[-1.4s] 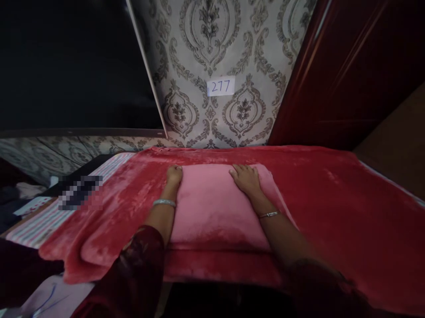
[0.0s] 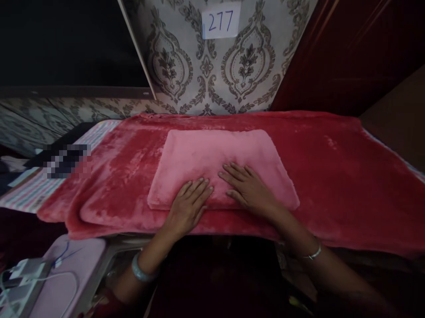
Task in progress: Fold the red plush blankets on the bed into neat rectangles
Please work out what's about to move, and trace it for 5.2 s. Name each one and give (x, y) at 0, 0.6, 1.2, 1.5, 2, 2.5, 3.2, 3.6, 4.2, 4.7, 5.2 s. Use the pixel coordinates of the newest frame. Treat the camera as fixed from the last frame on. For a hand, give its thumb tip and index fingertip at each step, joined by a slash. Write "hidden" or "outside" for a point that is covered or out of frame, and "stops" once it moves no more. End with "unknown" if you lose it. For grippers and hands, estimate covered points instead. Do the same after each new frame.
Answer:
left hand: (204, 203)/(212, 188) (157, 205)/(152, 185) (149, 199)/(154, 198) (148, 204)/(153, 200) (153, 193)/(151, 200) (218, 185)/(216, 163) (218, 192)/(217, 169) (216, 192)/(219, 169) (192, 199)/(195, 180) (192, 202)/(195, 182) (188, 198)/(192, 179)
right hand: (225, 190)/(216, 173) (229, 204)/(217, 185) (229, 205)/(217, 184) (228, 204)/(216, 184) (226, 206)/(216, 184) (234, 175)/(227, 160) (204, 151)/(200, 139) (211, 138)/(209, 134) (177, 167)/(167, 157) (177, 144)/(176, 136) (182, 146)/(178, 135)

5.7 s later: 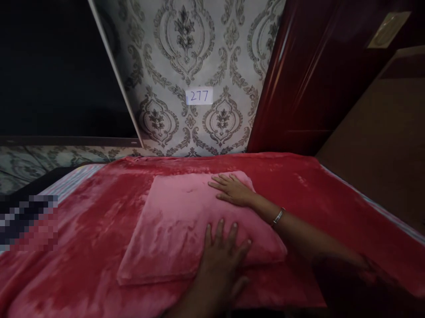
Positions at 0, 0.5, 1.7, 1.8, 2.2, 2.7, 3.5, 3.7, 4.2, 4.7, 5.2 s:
left hand: (247, 276)/(253, 239) (237, 270)/(249, 239) (254, 229)/(265, 214) (251, 215)/(261, 203) (247, 185)/(248, 176) (246, 184)/(247, 174) (214, 191)/(220, 179) (213, 181)/(216, 176) (212, 182)/(214, 173) (197, 225)/(209, 212) (178, 181)/(182, 178)
right hand: (215, 195)/(208, 183) (224, 173)/(221, 171) (253, 246)/(244, 230) (254, 247)/(244, 231) (254, 249)/(245, 230) (257, 248)/(247, 230) (202, 250)/(185, 238) (201, 248)/(185, 235) (202, 245)/(185, 237) (155, 288)/(135, 274) (156, 289)/(134, 266)

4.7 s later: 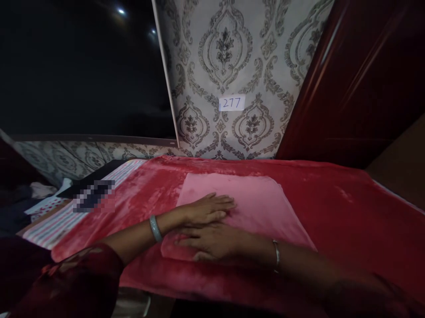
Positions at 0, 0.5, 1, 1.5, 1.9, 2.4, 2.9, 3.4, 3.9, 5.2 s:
left hand: (227, 218)/(237, 209) (207, 179)/(209, 176) (204, 178)/(205, 169) (193, 260)/(201, 238) (193, 261)/(197, 239) (195, 262)/(197, 240) (206, 265)/(215, 241) (246, 283)/(249, 244) (246, 277)/(246, 246) (304, 299)/(301, 254)
right hand: (191, 263)/(175, 248) (192, 264)/(175, 242) (191, 263)/(174, 244) (195, 219)/(186, 217) (182, 205)/(177, 196) (187, 181)/(185, 177) (212, 220)/(201, 207) (219, 193)/(212, 183) (222, 179)/(218, 173) (257, 179)/(251, 175)

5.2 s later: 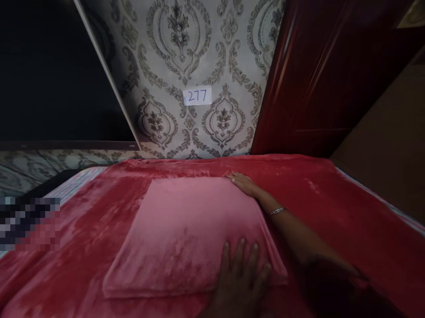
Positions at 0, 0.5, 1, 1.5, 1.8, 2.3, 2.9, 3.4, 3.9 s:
left hand: (273, 316)/(269, 266) outside/(271, 290) (169, 248)/(164, 224) (154, 248)/(153, 229) (152, 294)/(163, 264) (169, 297)/(170, 268) (169, 292)/(168, 265) (203, 298)/(206, 263) (211, 292)/(208, 263)
right hand: (230, 180)/(226, 176) (225, 194)/(218, 180) (221, 253)/(213, 226) (226, 249)/(217, 226) (182, 262)/(166, 249) (151, 226)/(142, 213) (151, 199)/(150, 187) (180, 236)/(170, 219) (185, 195)/(182, 183)

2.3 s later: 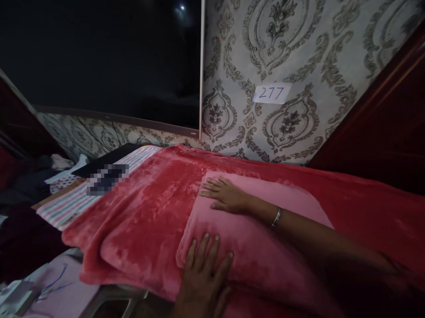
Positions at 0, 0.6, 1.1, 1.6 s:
left hand: (226, 280)/(232, 254) (225, 275)/(229, 251) (263, 296)/(272, 263) (265, 292)/(269, 263)
right hand: (208, 209)/(198, 194) (206, 184)/(202, 172) (242, 227)/(228, 208) (238, 188)/(232, 175)

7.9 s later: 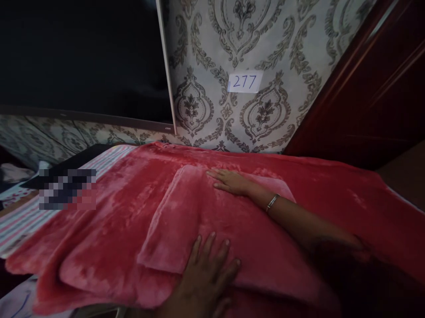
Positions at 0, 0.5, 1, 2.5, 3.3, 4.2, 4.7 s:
left hand: (223, 292)/(239, 261) (224, 291)/(240, 261) (187, 255)/(189, 235) (273, 203)/(267, 184) unknown
right hand: (212, 189)/(206, 175) (213, 184)/(209, 172) (181, 227)/(166, 214) (259, 194)/(256, 178) (255, 196)/(255, 183) (260, 185)/(256, 182) (263, 185)/(260, 177)

